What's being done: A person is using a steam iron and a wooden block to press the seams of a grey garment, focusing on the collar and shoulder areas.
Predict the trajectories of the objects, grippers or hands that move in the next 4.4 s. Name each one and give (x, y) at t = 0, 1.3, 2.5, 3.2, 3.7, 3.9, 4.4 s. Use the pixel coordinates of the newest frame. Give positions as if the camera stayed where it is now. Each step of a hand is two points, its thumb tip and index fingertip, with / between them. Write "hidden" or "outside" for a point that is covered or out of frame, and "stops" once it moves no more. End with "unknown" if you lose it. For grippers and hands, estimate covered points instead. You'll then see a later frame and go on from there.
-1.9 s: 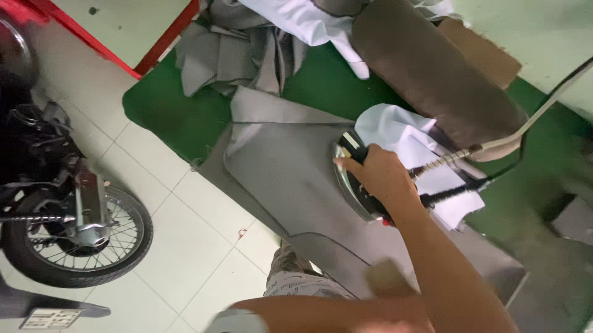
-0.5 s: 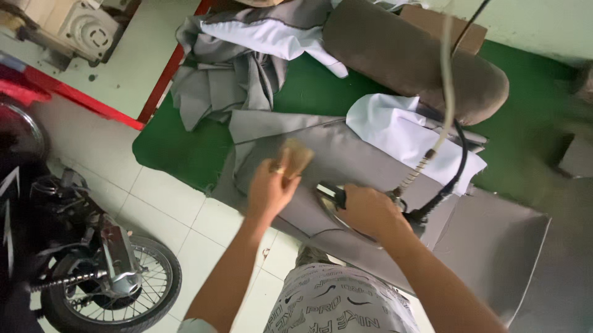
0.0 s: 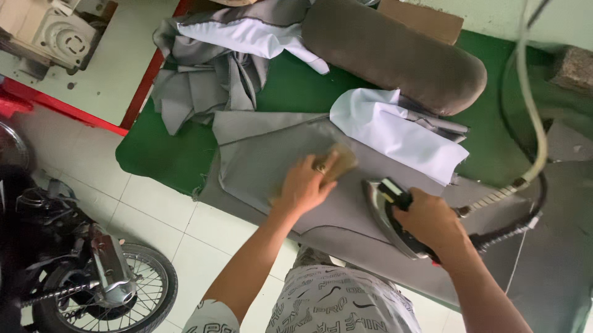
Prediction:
steam iron with black handle: (410, 220) (345, 183) (420, 252) (448, 274) (421, 215) (393, 192) (345, 161)
wooden pressing block: (317, 176) (258, 167) (303, 220) (345, 223) (328, 168) (284, 156) (260, 155)
left hand: (335, 186)/(332, 159) (277, 175)/(264, 148) (317, 240)/(337, 222) (360, 249)/(383, 232) (345, 183)/(355, 157) (305, 165)/(303, 136) (283, 160)/(274, 132)
right hand: (393, 213)/(411, 203) (321, 190)/(335, 193) (410, 265)/(412, 255) (434, 280)/(450, 274) (400, 198)/(429, 201) (365, 165)/(393, 177) (319, 155)/(340, 149)

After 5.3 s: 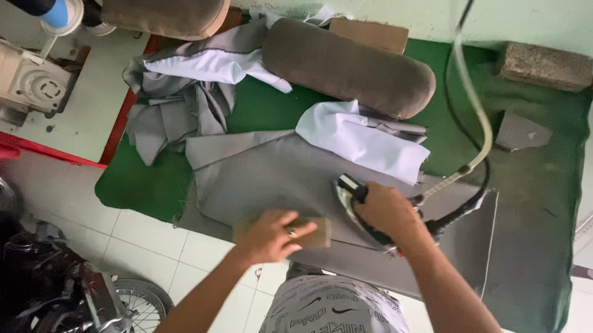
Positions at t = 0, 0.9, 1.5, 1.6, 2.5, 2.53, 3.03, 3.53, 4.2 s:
steam iron with black handle: (371, 213) (422, 275) (557, 219) (553, 215) (533, 224) stops
wooden pressing block: (283, 231) (315, 233) (411, 237) (383, 223) (396, 231) (400, 229) (327, 175) (244, 212) (306, 195)
left hand: (299, 248)/(314, 228) (328, 262)/(349, 244) (411, 263)/(438, 244) (393, 242)/(410, 219) (371, 227)/(356, 202) (362, 228)/(347, 203) (286, 243)/(265, 218) (368, 275)/(366, 239) (387, 302)/(381, 303)
right hand: (352, 209)/(368, 201) (421, 297)/(411, 279) (555, 232)/(571, 234) (561, 241)/(563, 235) (397, 252)/(418, 229) (382, 252)/(412, 226) (344, 198)/(337, 179) (256, 237)/(241, 219) (313, 223)/(295, 207)

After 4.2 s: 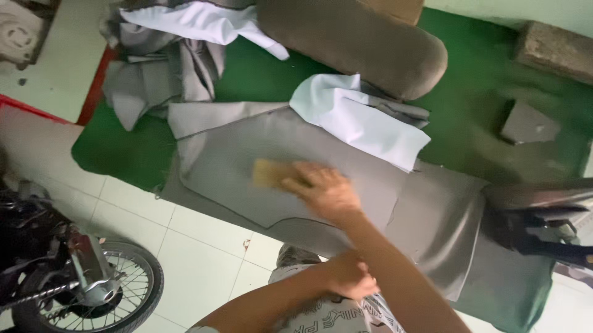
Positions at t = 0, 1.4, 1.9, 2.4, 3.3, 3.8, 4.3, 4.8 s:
steam iron with black handle: (537, 222) (537, 222) (537, 222) (537, 222) (537, 222) (537, 222) (532, 223) (437, 262)
wooden pressing block: (296, 178) (453, 214) stops
grey garment with white pocket lining: (296, 162) (297, 165) (327, 113) (229, 86) (272, 205) (282, 192) stops
left hand: (372, 287)/(365, 287) (176, 146)/(183, 144) (73, 25)/(73, 9) outside (140, 234)/(138, 236) (313, 210)/(316, 186) (277, 209)/(266, 181) (281, 203)/(265, 172)
right hand: (303, 204)/(285, 186) (411, 230)/(407, 228) unknown

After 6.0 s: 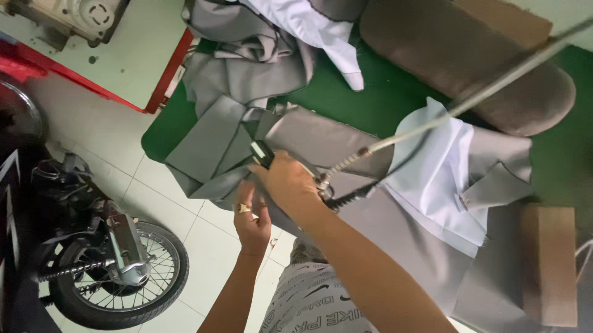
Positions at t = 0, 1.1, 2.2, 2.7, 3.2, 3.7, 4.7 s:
steam iron with black handle: (287, 176) (471, 270) (319, 202) (298, 219) (435, 284) (383, 226) (489, 316)
left hand: (261, 203)/(254, 188) (348, 230)/(334, 197) (264, 193)/(255, 177) (248, 196)/(245, 181) (335, 218)/(323, 187) (331, 209)/(317, 181) (334, 213)/(319, 182)
right hand: (255, 172)/(282, 173) (432, 269)/(461, 275) (282, 206)/(304, 201) (263, 220)/(288, 216) (409, 280)/(432, 276) (353, 199)/(381, 202) (470, 305)/(488, 313)

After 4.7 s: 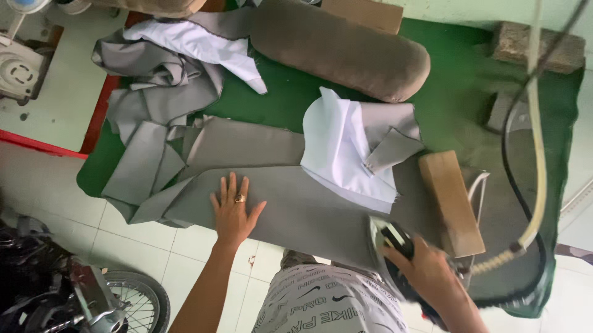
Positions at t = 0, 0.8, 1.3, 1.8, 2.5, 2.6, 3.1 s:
steam iron with black handle: (403, 262) (564, 181) (525, 183) stops
wooden pressing block: (451, 203) (451, 203) (451, 203) (348, 220) (278, 253) (327, 249) (444, 226)
left hand: (265, 207)/(246, 183) (303, 225)/(286, 197) (282, 226)/(260, 201) (272, 215)/(247, 192) (198, 200)/(188, 190) (230, 185)/(223, 173) (253, 183)/(246, 183)
right hand: (386, 256)/(406, 261) (566, 224)/(558, 199) (444, 228)/(468, 197) (351, 247)/(353, 222) (292, 273)/(277, 250) (340, 273)/(332, 247) (434, 251)/(458, 235)

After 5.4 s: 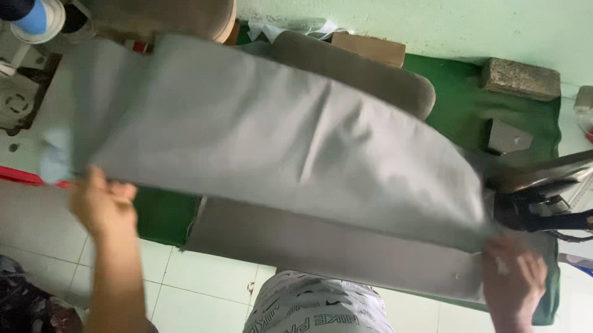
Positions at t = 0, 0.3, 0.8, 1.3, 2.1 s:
wooden pressing block: hidden (460, 197) (418, 159) (408, 138) (408, 138)
grey garment with white pocket lining: (278, 139) (284, 190) (273, 203) (272, 198) (286, 148)
left hand: (94, 172)/(93, 187) (153, 223)/(151, 224) (165, 227)/(154, 237) (159, 225)/(159, 237) (41, 139)/(56, 133)
right hand: (491, 250)/(487, 251) (486, 231)/(484, 221) (391, 166)/(393, 144) (454, 214)/(459, 221) (495, 156)/(483, 161)

